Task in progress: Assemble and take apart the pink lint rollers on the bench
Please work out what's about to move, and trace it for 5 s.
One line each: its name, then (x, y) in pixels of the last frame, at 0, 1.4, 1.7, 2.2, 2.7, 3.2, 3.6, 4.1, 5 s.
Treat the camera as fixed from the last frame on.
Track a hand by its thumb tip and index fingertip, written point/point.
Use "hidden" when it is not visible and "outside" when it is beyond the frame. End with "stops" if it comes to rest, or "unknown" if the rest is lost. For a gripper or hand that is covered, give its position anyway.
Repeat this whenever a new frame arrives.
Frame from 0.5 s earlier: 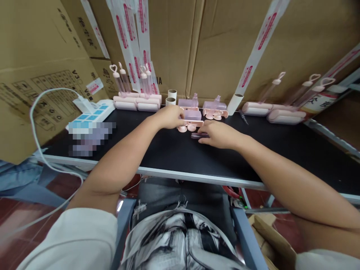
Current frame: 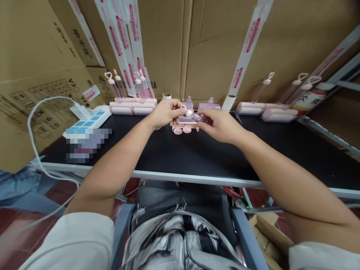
clear pink roller handle with heart-shaped end: (194, 116) (191, 141) (189, 144) (193, 148) stops
white lint paper roll: (165, 107) (165, 107) (165, 107) (166, 114) (166, 114) (182, 114) (190, 124) stops
left hand: (190, 111)/(183, 114) (185, 122)/(180, 125) (173, 111)/(173, 112) (166, 110)/(167, 104) (166, 111)/(166, 107) (180, 108)/(178, 103) (191, 120)/(191, 112) stops
right hand: (199, 124)/(195, 119) (190, 145)/(189, 144) (186, 150)/(184, 143) (183, 141)/(181, 133) (189, 132)/(182, 128) (200, 128)/(194, 130) (204, 124)/(198, 127) stops

